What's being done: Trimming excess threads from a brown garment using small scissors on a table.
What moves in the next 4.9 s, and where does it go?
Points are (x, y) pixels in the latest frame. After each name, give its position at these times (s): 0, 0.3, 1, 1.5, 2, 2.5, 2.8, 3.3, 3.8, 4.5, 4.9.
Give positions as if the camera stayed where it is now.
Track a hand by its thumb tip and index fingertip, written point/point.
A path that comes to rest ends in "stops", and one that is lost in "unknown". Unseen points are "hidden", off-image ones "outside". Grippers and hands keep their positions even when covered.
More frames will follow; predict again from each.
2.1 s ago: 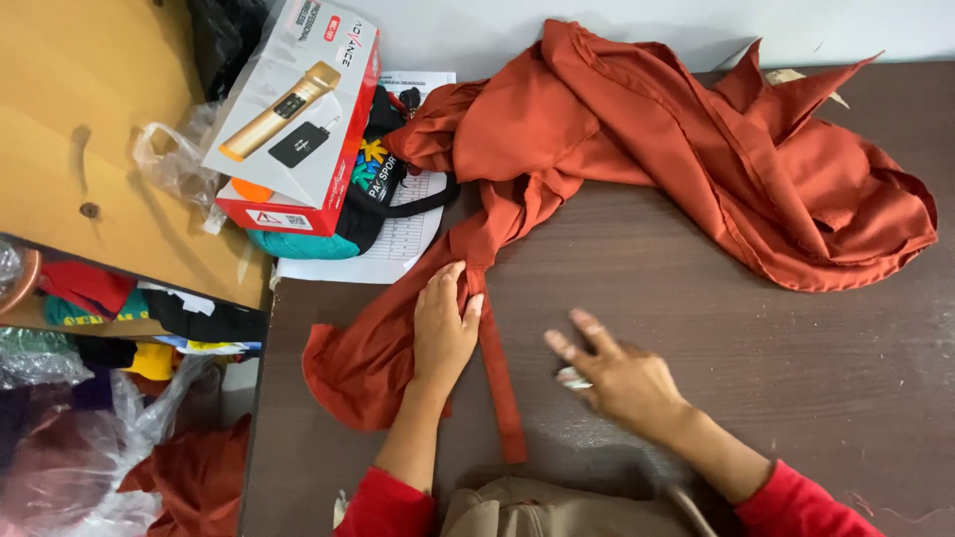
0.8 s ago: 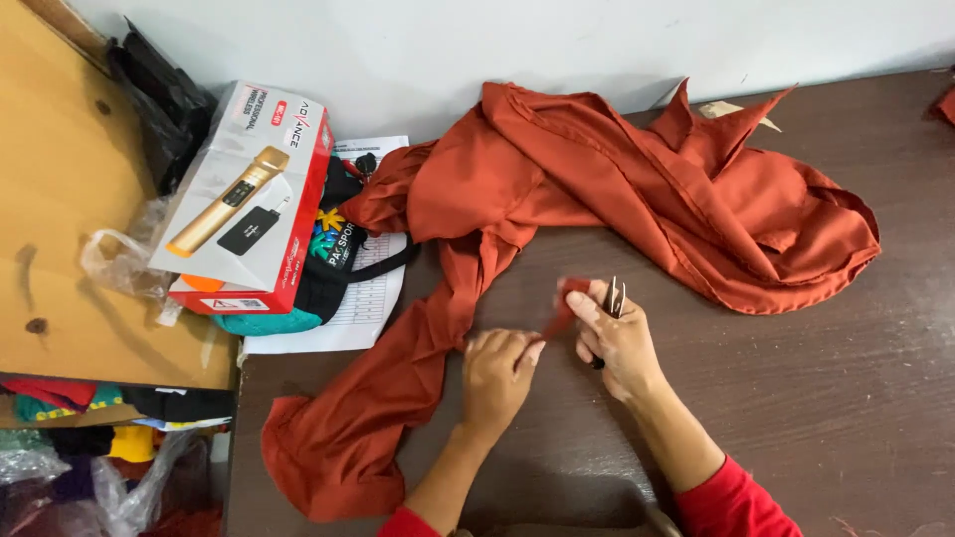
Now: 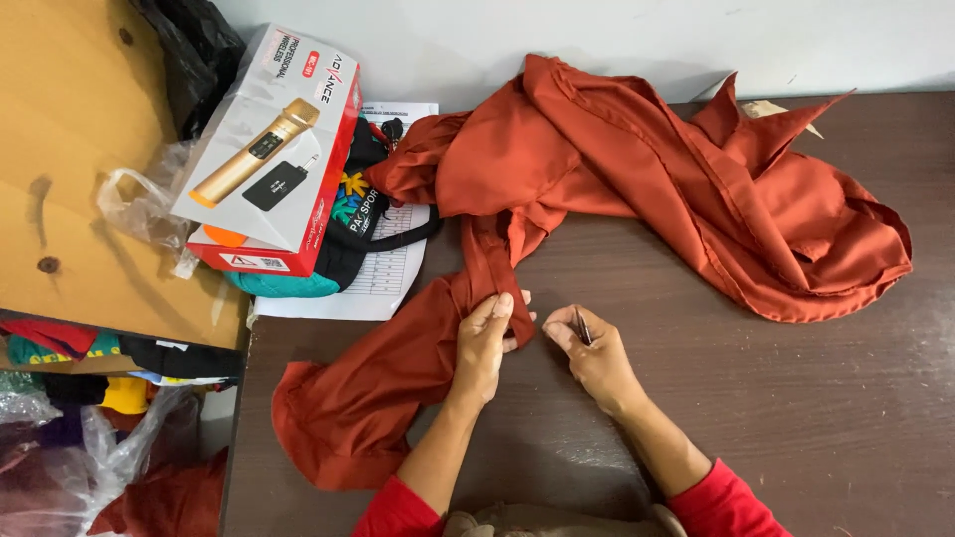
small thread scissors: (582, 328) (595, 320) (542, 346) (581, 355) (576, 354) (549, 349) (534, 344) (575, 311) (572, 323) (534, 350) (557, 385)
left hand: (509, 295)/(522, 290) (501, 294)/(515, 289) (499, 293)/(515, 290) (538, 322)/(540, 311) (489, 322)/(475, 307) (489, 319)/(489, 329) (505, 334)/(487, 297) (512, 339)/(522, 320) (526, 344)/(524, 319) (525, 355)/(526, 323) (518, 349)/(524, 318)
right hand: (549, 325)/(547, 326) (566, 318)/(559, 322) (538, 338)/(531, 363) (577, 317)/(563, 333) (541, 341)/(541, 332) (518, 341)/(513, 331) (522, 341)/(518, 331) (548, 318)/(543, 323) (534, 327)/(535, 323) (533, 348)/(530, 341) (528, 394)/(540, 409)

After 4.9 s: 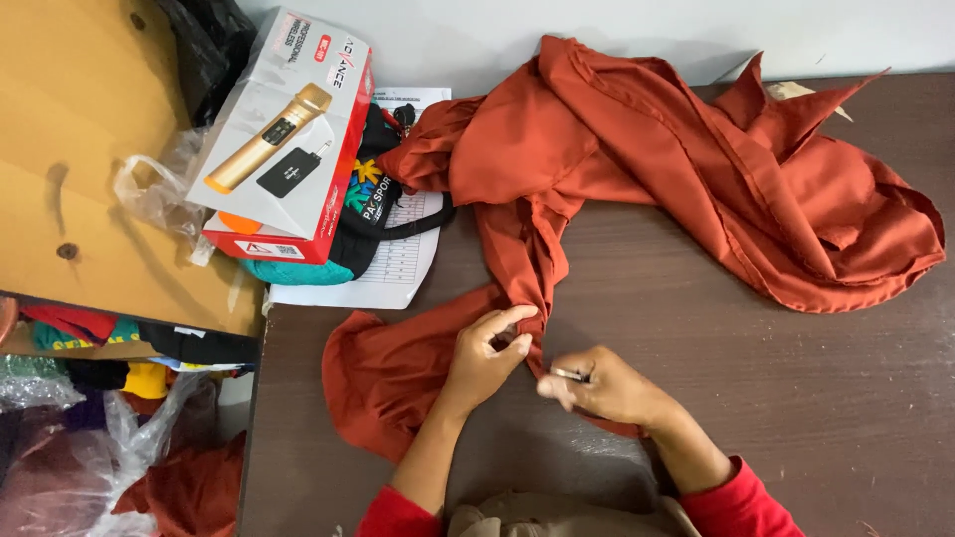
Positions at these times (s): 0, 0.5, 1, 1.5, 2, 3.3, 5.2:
small thread scissors: (570, 374) (538, 345) (562, 337) (558, 337) (558, 338) (563, 336) (861, 456)
right hand: (541, 383)/(553, 399) (551, 343)/(540, 333) (548, 348)/(566, 338) (545, 347)/(561, 338) (543, 346)/(557, 340) (551, 345)/(557, 351) (834, 464)/(813, 479)

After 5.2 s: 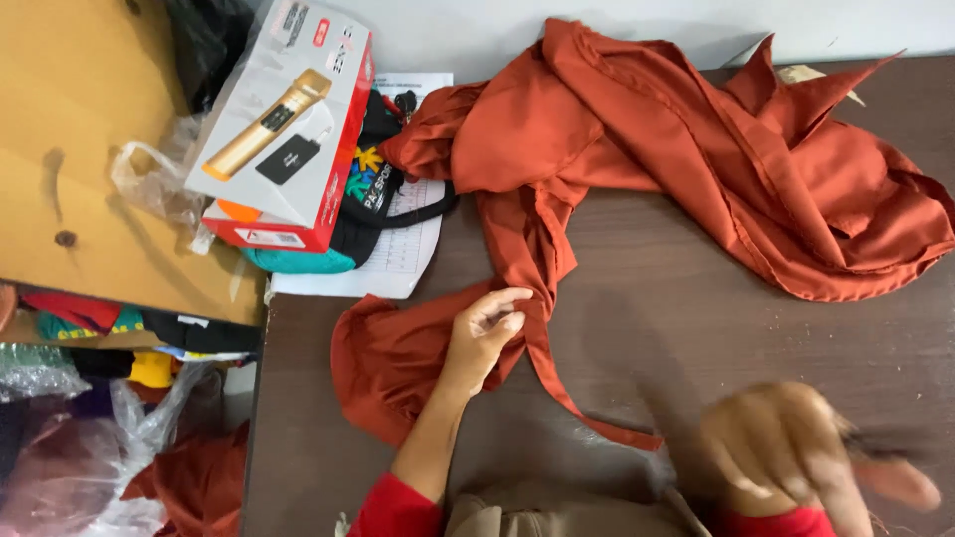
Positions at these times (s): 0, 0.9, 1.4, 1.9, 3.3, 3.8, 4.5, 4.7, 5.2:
rust-brown garment: (612, 160) (605, 178) (638, 164) (655, 171) (627, 167) stops
small thread scissors: (868, 445) (567, 312) (624, 272) (663, 167) (584, 354) (589, 359) (547, 475) (592, 365) (602, 380)
left hand: (518, 317)/(528, 295) (438, 395)/(437, 370) (522, 327)/(500, 328) (461, 265)/(472, 267) (542, 325)/(549, 315) (548, 327)/(523, 354) (506, 305)/(505, 319) (525, 313)/(505, 335) (534, 320)/(535, 346)
right hand: (840, 452)/(819, 468) (557, 319)/(558, 284) (632, 279)/(629, 259) (655, 176)/(660, 135) (570, 364)/(580, 345) (575, 367)/(573, 355) (532, 463)/(504, 447) (551, 376)/(549, 363) (576, 389)/(576, 401)

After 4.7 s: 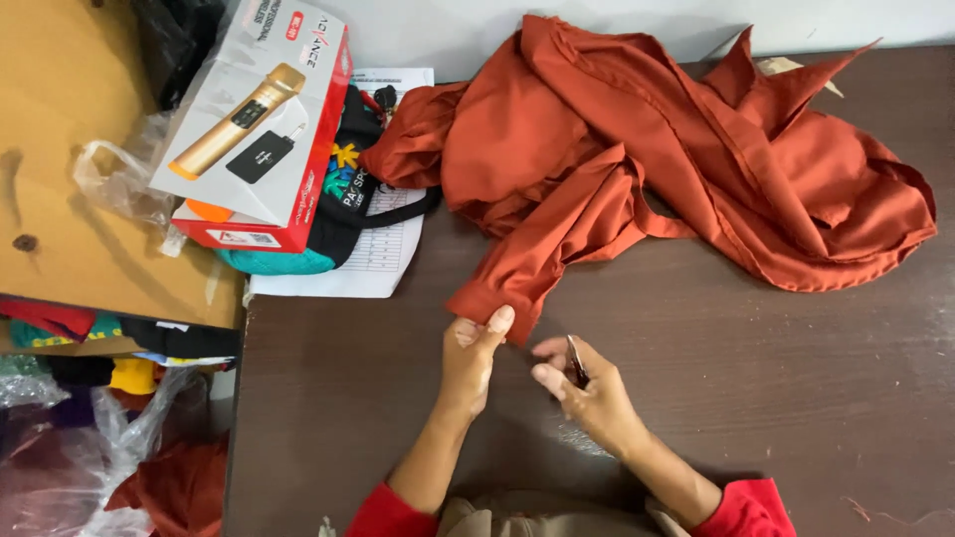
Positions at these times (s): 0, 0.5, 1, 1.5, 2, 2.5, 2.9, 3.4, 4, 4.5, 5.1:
small thread scissors: (576, 362) (585, 378) (605, 332) (579, 305) (549, 358) (549, 335) (549, 337) (537, 390) (600, 313) (622, 295) (565, 291)
left hand: (508, 311)/(489, 334) (517, 318)/(519, 344) (529, 334)/(507, 375) (518, 324)/(520, 315) (502, 313)/(506, 310) (502, 313)/(510, 317) (510, 317)/(520, 321) (505, 317)/(513, 324) (524, 321)/(520, 309) (498, 308)/(493, 300) (487, 306)/(486, 293)
right hand: (535, 374)/(534, 361) (560, 388)/(560, 399) (565, 335)/(569, 343) (547, 310)/(548, 325) (521, 357)/(526, 363) (540, 342)/(555, 328) (540, 339)/(551, 328) (512, 378)/(516, 384) (566, 305)/(563, 293) (585, 308)/(573, 316) (546, 300)/(569, 282)

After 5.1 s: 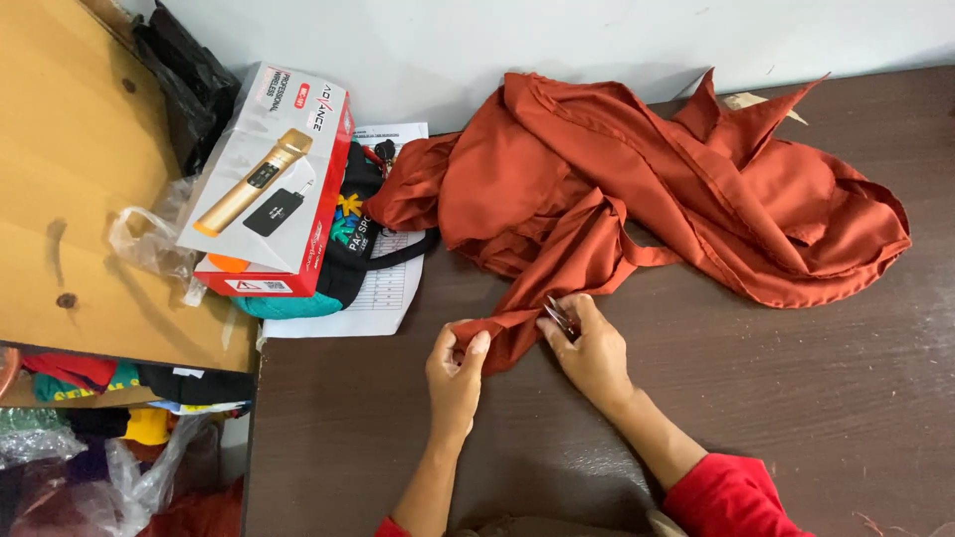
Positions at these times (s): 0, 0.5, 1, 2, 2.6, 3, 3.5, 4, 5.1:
rust-brown garment: (597, 194) (599, 196) (599, 196) (609, 199) (619, 204) (603, 194) (586, 196) stops
small thread scissors: (561, 318) (561, 357) (575, 345) (579, 330) (592, 329) (600, 355) (603, 427) (599, 340) (589, 371)
left hand: (486, 336)/(484, 324) (520, 359)/(528, 345) (527, 352)/(534, 353) (491, 338)/(473, 317) (548, 361)/(555, 353) (550, 363)/(554, 341) (535, 349)/(533, 334) (544, 356)/(542, 344) (559, 380)/(553, 363)
right hand: (543, 327)/(564, 309) (527, 350)/(526, 343) (543, 351)/(543, 363) (553, 329)/(561, 336) (569, 323)/(566, 328) (567, 345)/(573, 337) (568, 439)/(598, 459) (566, 344)/(566, 337) (548, 365)/(551, 363)

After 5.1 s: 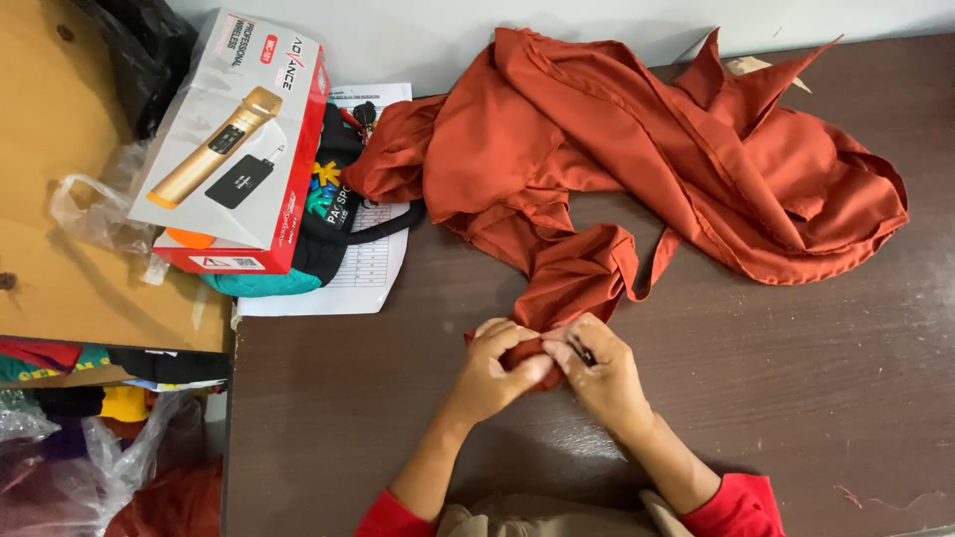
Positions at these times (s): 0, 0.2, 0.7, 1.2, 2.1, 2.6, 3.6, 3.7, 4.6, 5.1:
small thread scissors: (580, 349) (589, 335) (604, 327) (569, 354) (572, 339) (618, 444) (604, 343) (607, 342) (575, 340) (602, 311)
left hand: (550, 359)/(544, 341) (561, 367)/(547, 333) (542, 356)/(537, 345) (536, 346)/(529, 341) (540, 354)/(534, 344) (508, 323)/(505, 314) (441, 341)/(467, 348) (458, 355)/(481, 345) (496, 355)/(500, 384) (481, 336)/(485, 341)
right hand: (539, 343)/(542, 342) (554, 332)/(559, 342) (577, 338)/(573, 350) (553, 366)/(564, 344) (551, 346)/(552, 341) (654, 448)/(605, 388) (578, 344)/(575, 338) (584, 346)/(578, 355) (557, 348)/(555, 314) (584, 310)/(584, 291)

